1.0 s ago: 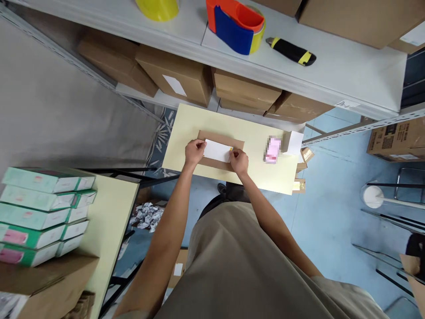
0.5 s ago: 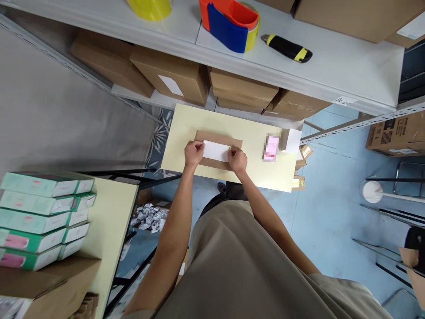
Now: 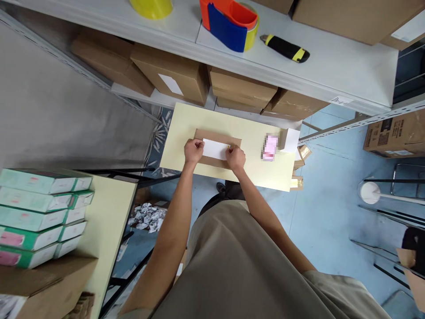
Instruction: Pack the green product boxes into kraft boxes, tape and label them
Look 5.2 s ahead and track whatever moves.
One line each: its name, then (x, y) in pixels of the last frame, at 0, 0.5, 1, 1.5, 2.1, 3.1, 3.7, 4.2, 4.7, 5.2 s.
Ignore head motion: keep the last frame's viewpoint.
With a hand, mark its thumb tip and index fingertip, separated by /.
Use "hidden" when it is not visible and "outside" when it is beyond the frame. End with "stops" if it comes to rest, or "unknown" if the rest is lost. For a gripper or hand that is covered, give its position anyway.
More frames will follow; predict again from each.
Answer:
white shipping label: (216, 150) (215, 149) (216, 149) (215, 149) (215, 151) (212, 156) (334, 180) (314, 182) (297, 180) (298, 183)
sealed kraft box: (217, 149) (217, 149) (217, 149) (217, 149) (217, 149) (213, 157) (332, 180) (313, 182) (297, 180) (299, 184)
right hand: (228, 150)/(228, 151) (215, 158)/(223, 144) (200, 157)/(207, 142) (206, 161)/(215, 147) (195, 161)/(200, 144) (233, 168)/(235, 155) (352, 198)/(349, 189) (325, 191)/(322, 190) (305, 189)/(305, 186) (309, 187)/(310, 186)

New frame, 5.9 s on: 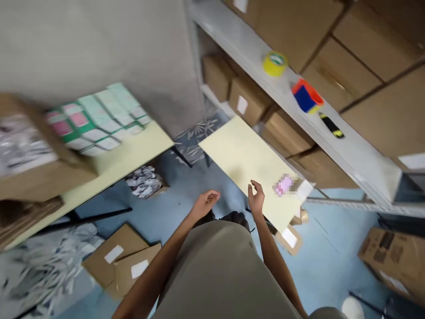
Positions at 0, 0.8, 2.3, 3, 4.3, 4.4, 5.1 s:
green product box: (126, 99) (126, 99) (146, 113) (208, 137) (237, 135) (236, 133) (232, 138)
left hand: (221, 198)/(219, 198) (86, 153)/(96, 153) (77, 142)/(100, 145) (187, 147)/(192, 140) (225, 145)/(220, 139) (225, 144)/(220, 137) (219, 129)/(229, 117)
right hand: (250, 185)/(250, 182) (128, 122)/(131, 117) (132, 111)/(148, 112) (205, 144)/(212, 141) (234, 140)/(241, 139) (236, 137)/(249, 136) (243, 145)/(249, 142)

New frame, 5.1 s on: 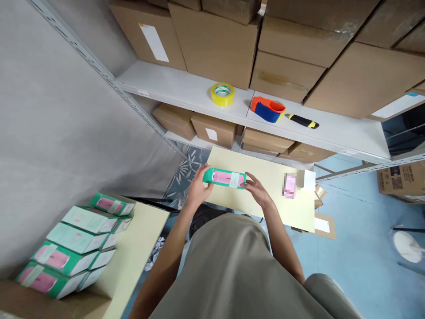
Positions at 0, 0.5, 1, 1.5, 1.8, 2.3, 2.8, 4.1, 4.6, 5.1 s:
green product box: (224, 178) (232, 176) (227, 175) (232, 176) (233, 178) (231, 178) (233, 182) (227, 191) (231, 183) (228, 187)
left hand: (209, 183)/(211, 167) (218, 166)/(216, 158) (224, 182)/(227, 178) (229, 191)/(220, 177) (225, 197)/(223, 189) (226, 202)/(217, 189) (224, 203)/(218, 196) (224, 198)/(225, 197) (226, 185)/(220, 177) (222, 180)/(220, 177)
right hand: (240, 185)/(242, 174) (235, 197)/(237, 186) (238, 194)/(234, 187) (232, 176)/(240, 162) (236, 176)/(236, 167) (236, 174)/(245, 159) (243, 177)/(241, 168) (230, 203)/(227, 192) (242, 174)/(239, 179) (238, 189)/(235, 195)

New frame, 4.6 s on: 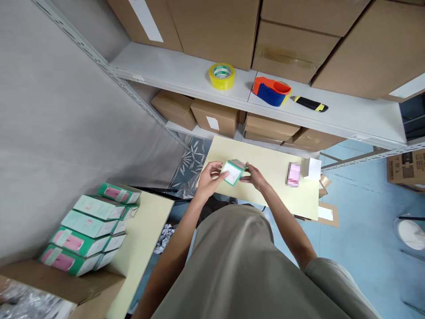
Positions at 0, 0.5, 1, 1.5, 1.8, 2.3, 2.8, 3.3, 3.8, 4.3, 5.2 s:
green product box: (233, 172) (231, 176) (219, 168) (218, 156) stops
reused kraft box with old tape and labels: hidden hidden hidden hidden outside outside outside outside (43, 245) (233, 168) (247, 170)
left hand: (228, 173)/(221, 165) (224, 168)/(221, 165) (221, 180)/(219, 180) (212, 177)/(211, 177) (169, 214)/(174, 213) outside outside unknown
right hand: (244, 162)/(241, 167) (241, 178)/(237, 184) unknown

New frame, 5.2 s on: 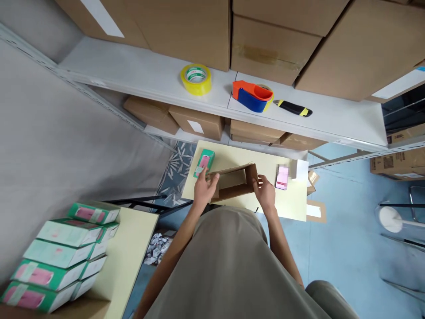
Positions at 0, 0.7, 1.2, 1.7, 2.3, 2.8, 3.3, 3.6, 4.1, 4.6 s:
orange and blue tape dispenser: (252, 96) (252, 96) (252, 96) (252, 96) (252, 96) (252, 96) (250, 95) (250, 96) (231, 175) (221, 195)
left hand: (217, 175)/(208, 165) (220, 192)/(214, 173) (214, 184)/(208, 172) (216, 186)/(216, 180) (215, 181)/(217, 177) (222, 141)/(227, 140) (232, 121)/(241, 119) (229, 133)/(236, 131) (223, 190)/(223, 187) (204, 186)/(211, 186)
right hand: (255, 179)/(255, 178) (237, 193)/(241, 178) (250, 180)/(252, 164) (250, 179)/(251, 177) (250, 178)/(249, 178) (250, 131)/(252, 119) (247, 105)/(252, 95) (249, 108)/(251, 95) (227, 185)/(228, 178) (220, 206)/(220, 196)

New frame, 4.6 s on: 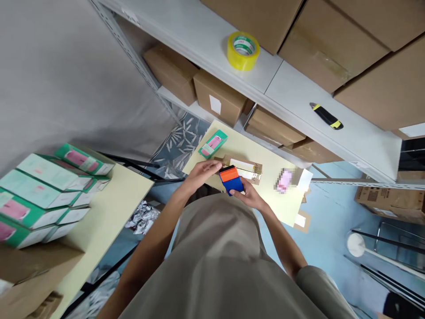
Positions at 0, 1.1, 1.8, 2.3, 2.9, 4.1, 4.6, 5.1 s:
reused kraft box with old tape and labels: (240, 169) (235, 169) (234, 170) (238, 171) (243, 171) (245, 172) (249, 177) (249, 177)
orange and blue tape dispenser: (232, 180) (254, 174) (247, 171) (252, 173) (290, 183) (278, 182) (295, 134) (289, 88)
left hand: (223, 165)/(224, 169) (215, 162)/(213, 165) (220, 163)/(217, 163) (226, 165)/(223, 166) (228, 165)/(225, 166) (227, 165)/(226, 167) (264, 140)/(269, 134) (258, 138)/(261, 126)
right hand: (230, 190)/(229, 181) (252, 179)/(257, 180) (243, 175)/(251, 175) (247, 177)/(256, 177) (281, 185)/(290, 189) (264, 186)/(265, 183) (290, 140)/(297, 139) (287, 94)/(295, 82)

